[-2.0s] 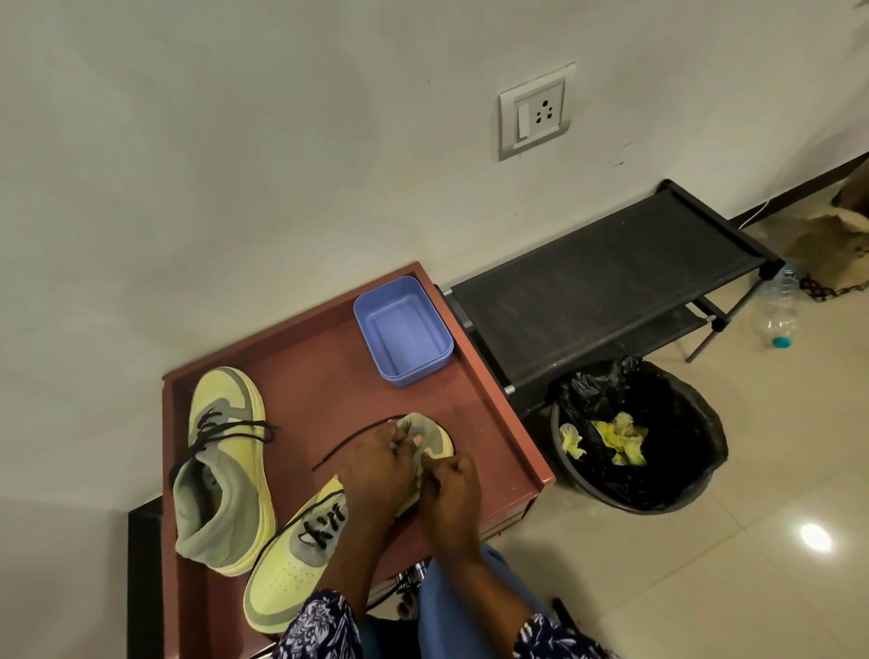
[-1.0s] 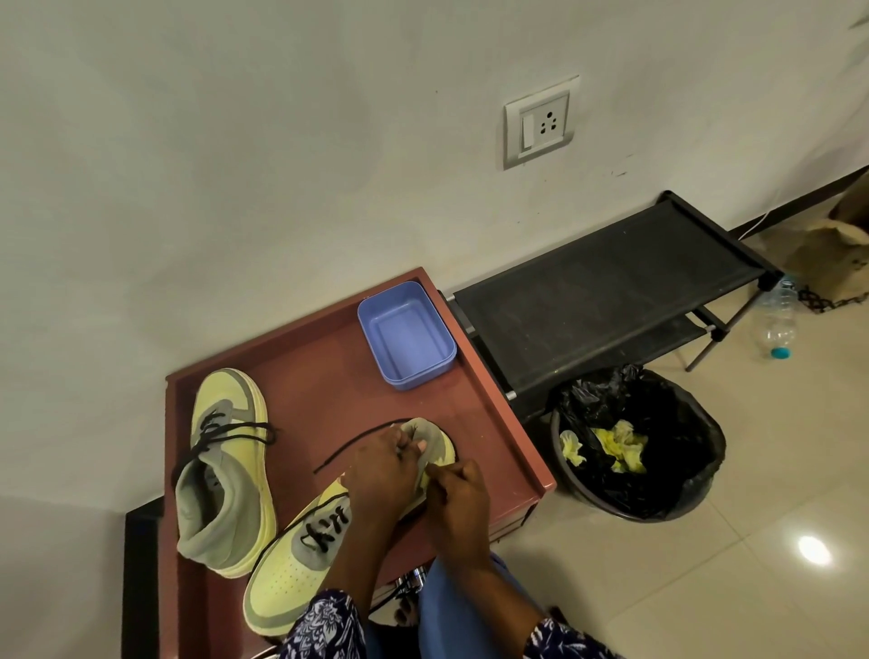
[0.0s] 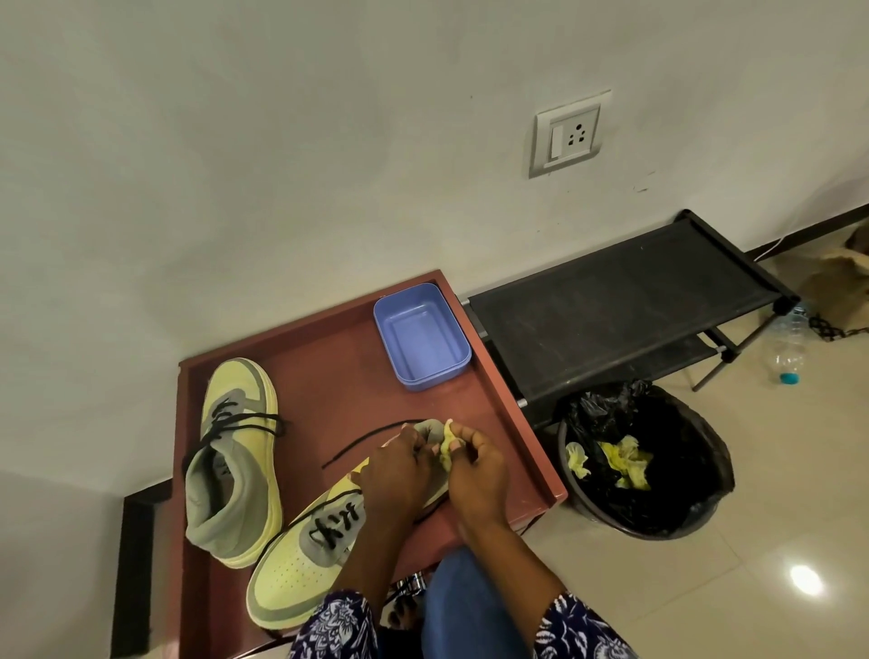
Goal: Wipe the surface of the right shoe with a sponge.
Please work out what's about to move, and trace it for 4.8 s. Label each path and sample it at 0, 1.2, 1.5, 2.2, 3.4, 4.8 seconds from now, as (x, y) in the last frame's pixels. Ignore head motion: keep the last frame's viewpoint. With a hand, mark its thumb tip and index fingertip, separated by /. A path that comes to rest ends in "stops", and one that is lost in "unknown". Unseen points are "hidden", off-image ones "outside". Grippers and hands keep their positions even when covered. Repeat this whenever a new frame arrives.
yellow and grey sneaker with black laces: (342, 530) (369, 518) (401, 500) (360, 448) (340, 445) (340, 442)
small crumpled yellow sponge wipe: (449, 443) (485, 468) (518, 474) (403, 532) (402, 477) (405, 482)
left hand: (424, 439)/(419, 446) (470, 453)/(459, 437) (491, 463)/(498, 442) (385, 481)/(389, 464) (363, 495)/(368, 481) (356, 489)/(366, 478)
right hand: (453, 441)/(446, 420) (492, 465)/(481, 464) (516, 478)/(509, 473) (410, 530)/(396, 523) (404, 489)/(390, 483) (397, 503)/(391, 483)

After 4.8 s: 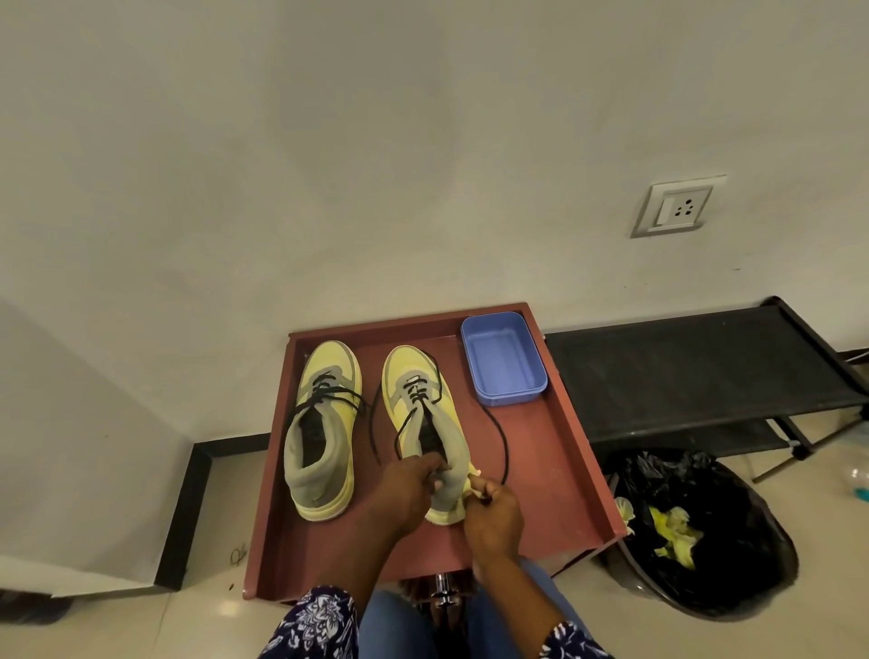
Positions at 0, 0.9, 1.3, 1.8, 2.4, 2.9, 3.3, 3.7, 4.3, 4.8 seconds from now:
small crumpled yellow sponge wipe: (472, 482) (470, 448) (474, 466) (466, 441) (460, 507) (468, 445) (448, 414) (462, 428) (475, 484) (451, 515)
right hand: (462, 499)/(459, 480) (472, 457)/(461, 448) (471, 484)/(465, 463) (478, 462)/(464, 441) (444, 514)/(455, 508) (472, 457)/(464, 443) (452, 419)/(437, 409) (463, 438)/(452, 438) (468, 497)/(460, 495) (444, 522)/(444, 515)

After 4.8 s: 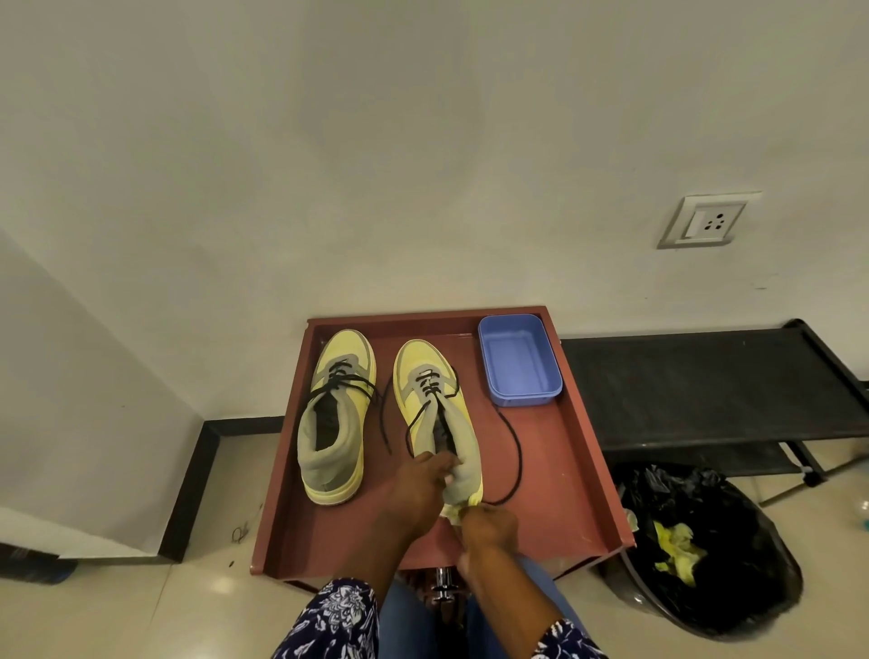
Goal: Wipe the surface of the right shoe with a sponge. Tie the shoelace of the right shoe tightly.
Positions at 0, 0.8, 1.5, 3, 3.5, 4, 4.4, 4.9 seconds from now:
small crumpled yellow sponge wipe: (459, 511) (470, 481) (480, 446) (466, 499) (491, 493) (527, 506) (597, 507) (836, 523)
left hand: (446, 474)/(457, 461) (446, 470)/(449, 465) (443, 471)/(449, 466) (450, 483)/(453, 461) (489, 473)/(481, 472) (521, 515)/(524, 507) (585, 510)/(586, 504) (797, 520)/(811, 513)
right hand: (451, 517)/(452, 510) (469, 489)/(472, 479) (483, 455)/(472, 442) (462, 504)/(459, 499) (486, 501)/(481, 498) (539, 521)/(524, 503) (596, 523)/(586, 502) (824, 541)/(819, 511)

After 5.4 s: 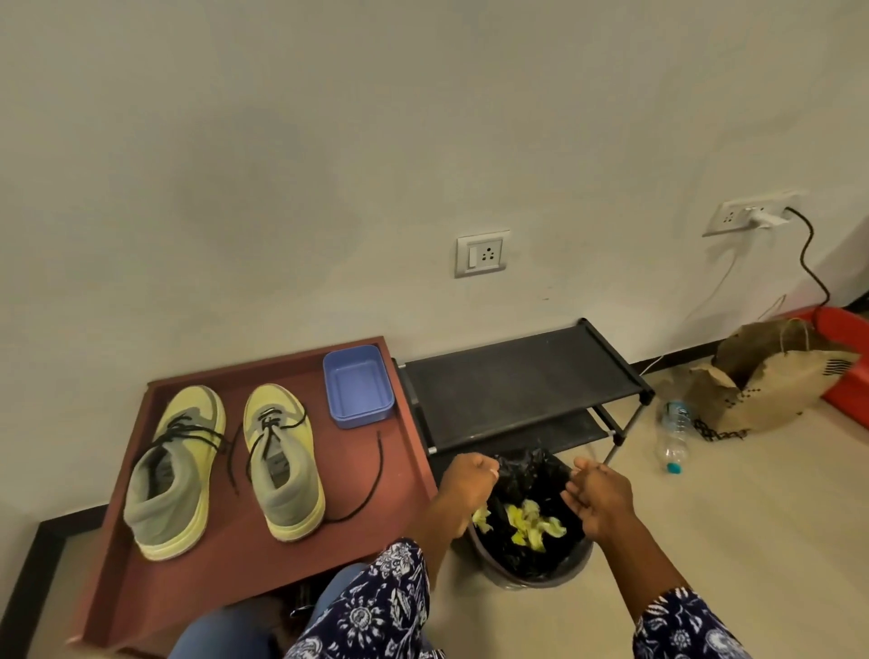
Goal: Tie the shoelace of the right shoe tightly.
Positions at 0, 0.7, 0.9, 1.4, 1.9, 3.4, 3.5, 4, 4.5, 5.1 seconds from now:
left hand: (489, 473)/(500, 472) (389, 467)/(397, 463) (335, 459)/(341, 457) (260, 453)/(255, 456) (266, 455)/(255, 454) (257, 465)/(241, 470) (256, 465)/(244, 470) (259, 466)/(246, 473) (267, 467)/(248, 475) (267, 467)/(243, 474)
right hand: (577, 474)/(571, 465) (396, 469)/(385, 466) (347, 458)/(334, 460) (287, 446)/(285, 434) (284, 438)/(280, 426) (280, 435)/(306, 447) (285, 430)/(302, 444) (301, 423)/(307, 435) (299, 437)/(305, 446) (291, 479)/(305, 483)

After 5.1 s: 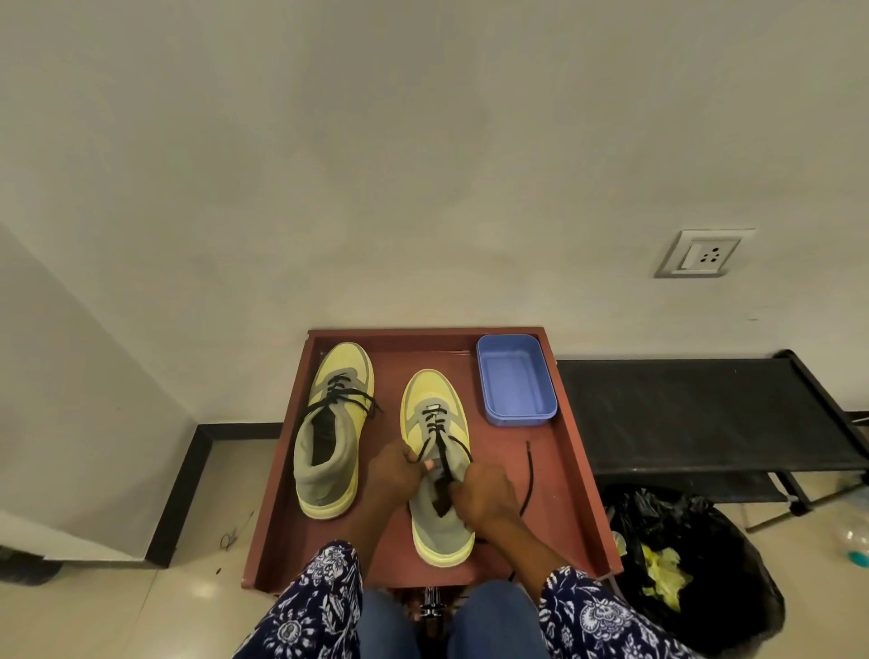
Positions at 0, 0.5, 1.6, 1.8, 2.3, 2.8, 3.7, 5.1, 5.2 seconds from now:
yellow and grey sneaker with black laces: (437, 465) (439, 466) (444, 488) (446, 492) (446, 500) (450, 528) (465, 591) (482, 634) (483, 634)
left hand: (429, 458)/(411, 463) (416, 454)/(411, 471) (432, 407)/(444, 417) (430, 386)/(446, 400) (426, 364)/(434, 393) (451, 302)/(454, 342) (488, 152)/(457, 169) (497, 86)/(494, 102) (497, 80)/(493, 100)
right hand: (455, 479)/(464, 484) (459, 475)/(466, 480) (465, 501)/(470, 499) (464, 506)/(469, 504) (465, 493)/(474, 498) (471, 398)/(470, 394) (528, 169)/(491, 167) (498, 21)/(497, 45) (494, 25)/(493, 43)

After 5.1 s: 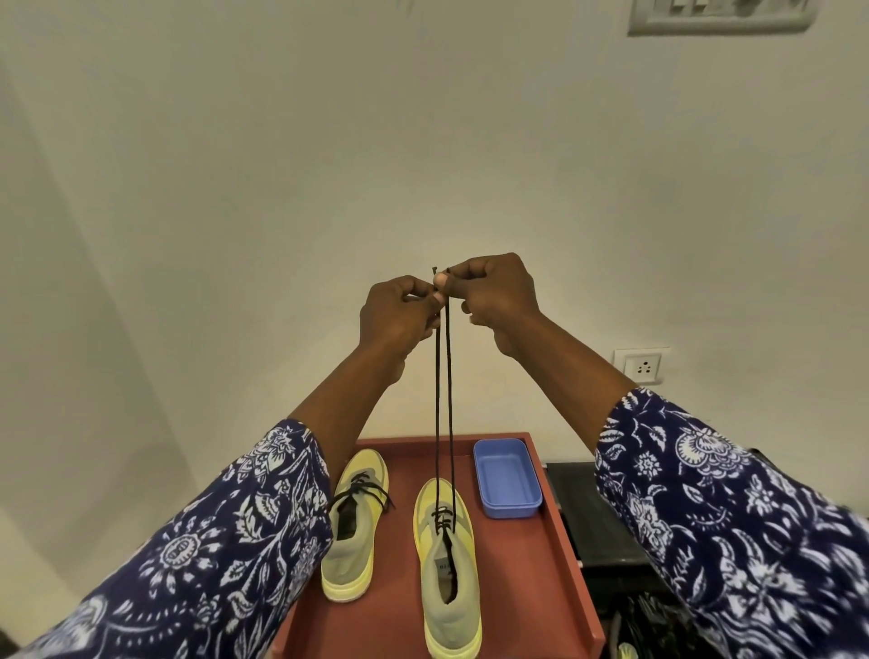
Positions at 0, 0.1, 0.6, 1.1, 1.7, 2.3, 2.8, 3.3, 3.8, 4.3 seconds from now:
left hand: (439, 292)/(438, 298) (439, 290)/(438, 297) (434, 288)/(432, 295) (431, 287)/(430, 292) (431, 296)/(431, 301) (375, 465)/(371, 466) (376, 546)/(382, 555) (424, 547)/(425, 558) (440, 539)/(435, 552) (434, 529)/(435, 529)
right hand: (435, 274)/(437, 280) (434, 276)/(435, 279) (432, 275)/(438, 280) (435, 272)/(442, 277) (438, 288)/(442, 293) (507, 462)/(520, 478) (509, 535)/(513, 538) (470, 532)/(464, 557) (458, 531)/(453, 537) (457, 521)/(450, 524)

